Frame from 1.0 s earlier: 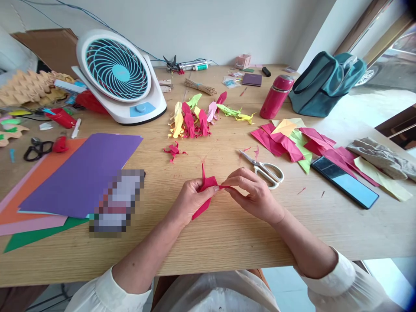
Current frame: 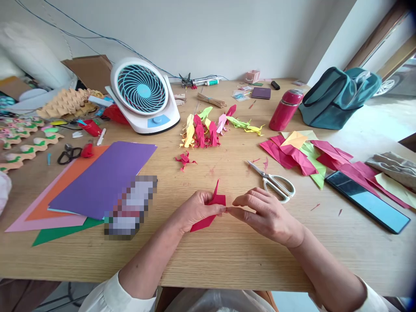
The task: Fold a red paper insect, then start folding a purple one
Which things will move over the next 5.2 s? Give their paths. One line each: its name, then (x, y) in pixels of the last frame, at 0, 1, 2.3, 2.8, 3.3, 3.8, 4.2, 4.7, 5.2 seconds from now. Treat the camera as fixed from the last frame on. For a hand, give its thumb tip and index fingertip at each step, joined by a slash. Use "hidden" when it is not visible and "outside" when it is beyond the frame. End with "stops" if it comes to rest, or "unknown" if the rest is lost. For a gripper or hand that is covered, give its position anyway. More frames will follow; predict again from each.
red origami paper insect: (213, 207) (215, 210) (220, 203) (221, 205) (221, 203) (221, 204) (218, 201) stops
left hand: (232, 209)/(225, 212) (232, 207)/(228, 212) (227, 206)/(220, 213) (225, 204)/(222, 213) (226, 204)/(227, 208) (226, 204)/(228, 209) (228, 203)/(224, 208) (232, 206)/(223, 209) (234, 206)/(221, 211)
right hand: (241, 211)/(231, 213) (239, 210)/(232, 212) (236, 207)/(235, 210) (231, 204)/(236, 202) (230, 203)/(232, 194) (232, 201)/(234, 192) (239, 197)/(237, 192) (239, 199)/(230, 200) (241, 199)/(232, 200)

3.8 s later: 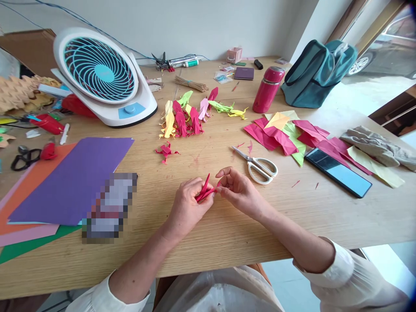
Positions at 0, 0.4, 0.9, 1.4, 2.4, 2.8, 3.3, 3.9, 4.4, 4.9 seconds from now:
red origami paper insect: (205, 193) (202, 190) (201, 190) (202, 190) (202, 191) (202, 190) (202, 195) (202, 190) (204, 194) (196, 186)
left hand: (210, 192)/(212, 197) (212, 191)/(208, 197) (216, 194)/(209, 198) (218, 194)/(206, 200) (214, 191)/(209, 198) (217, 194)/(206, 200) (220, 205)/(209, 206) (213, 191)/(205, 199) (211, 190)/(210, 198) (209, 186)/(210, 188)
right hand: (215, 189)/(218, 180) (222, 183)/(219, 179) (222, 186)/(213, 188) (224, 185)/(215, 188) (221, 186)/(216, 189) (221, 187)/(216, 190) (224, 195)/(218, 197) (221, 188)/(215, 192) (222, 189)/(220, 195) (219, 185)/(216, 186)

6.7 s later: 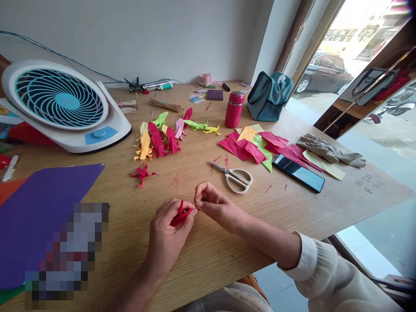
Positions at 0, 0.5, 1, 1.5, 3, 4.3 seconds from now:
red origami paper insect: (181, 216) (175, 211) (188, 206) (191, 206) (198, 204) (201, 205)
left hand: (193, 209)/(193, 214) (187, 204)/(187, 209) (189, 201)/(188, 197) (191, 202)/(188, 203) (191, 203)/(188, 204) (188, 210)/(192, 208)
right hand: (196, 204)/(199, 198) (197, 197)/(191, 192) (187, 208)/(195, 210) (189, 205)/(194, 207) (189, 205)/(201, 208) (192, 204)/(202, 210)

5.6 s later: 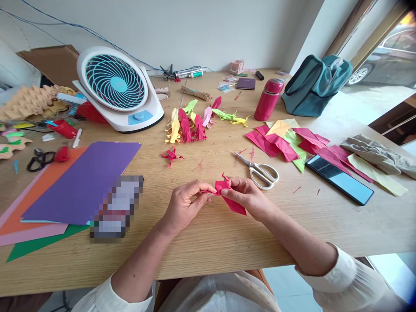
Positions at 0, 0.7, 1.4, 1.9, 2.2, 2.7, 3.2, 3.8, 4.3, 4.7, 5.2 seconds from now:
left hand: (211, 193)/(215, 195) (213, 196)/(217, 199) (213, 189)/(213, 191) (213, 191)/(214, 192) (215, 188)/(213, 188) (213, 191)/(211, 185) (213, 190)/(209, 187) (207, 192)/(217, 192) (208, 191)/(213, 195) stops
right hand: (221, 190)/(224, 197) (216, 194)/(220, 196) (218, 190)/(225, 192) (215, 191)/(221, 193) (215, 191)/(224, 193) (213, 194)/(220, 188) (214, 194)/(220, 182) (214, 199)/(219, 184) (215, 196)/(220, 182) (220, 196)/(221, 182) (216, 196)/(216, 185)

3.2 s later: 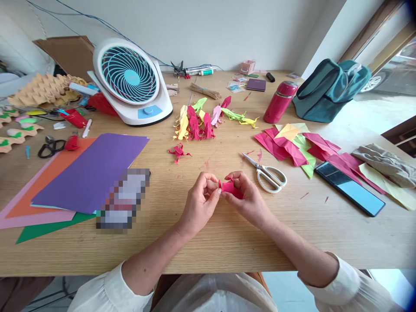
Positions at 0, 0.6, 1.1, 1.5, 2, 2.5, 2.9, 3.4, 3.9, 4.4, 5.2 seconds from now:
red origami paper insect: (230, 188) (232, 195) (233, 191) (233, 191) (231, 191) (234, 192) (239, 195) (237, 193) (234, 191) (231, 193) (231, 195)
left hand: (220, 189)/(217, 185) (215, 190)/(225, 191) (216, 189)/(221, 194) (217, 191)/(219, 195) (218, 191)/(220, 196) (220, 189)/(222, 188) (225, 198)/(227, 201) (222, 194)/(221, 199) (225, 194)/(218, 189) (224, 192)/(224, 179) (223, 186)/(221, 187)
right hand: (222, 192)/(227, 181) (223, 198)/(227, 183) (224, 195)/(229, 181) (227, 195)/(229, 181) (223, 195)/(223, 184) (221, 193)/(226, 196) (226, 192)/(233, 203) (223, 195)/(228, 197) (223, 193)/(226, 197) (222, 194)/(224, 189) (223, 191)/(227, 177)

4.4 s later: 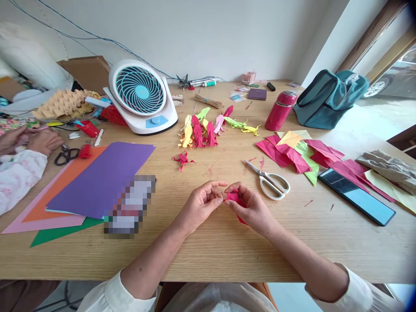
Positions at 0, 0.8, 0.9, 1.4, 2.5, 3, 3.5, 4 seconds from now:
red origami paper insect: (234, 199) (234, 201) (232, 201) (227, 192) (225, 194) (226, 201) (228, 203) (229, 205)
left hand: (227, 198)/(227, 186) (226, 192)/(224, 194) (224, 191)/(221, 193) (225, 191)/(221, 193) (227, 193)/(222, 195) (228, 197)/(221, 202) (229, 201)/(228, 206) (229, 202)/(227, 209)
right hand: (225, 200)/(227, 195) (226, 197)/(230, 183) (227, 197)/(229, 183) (228, 194)/(230, 191) (228, 193)/(228, 196) (229, 198)/(235, 205) (232, 200)/(236, 211) (231, 204)/(237, 213)

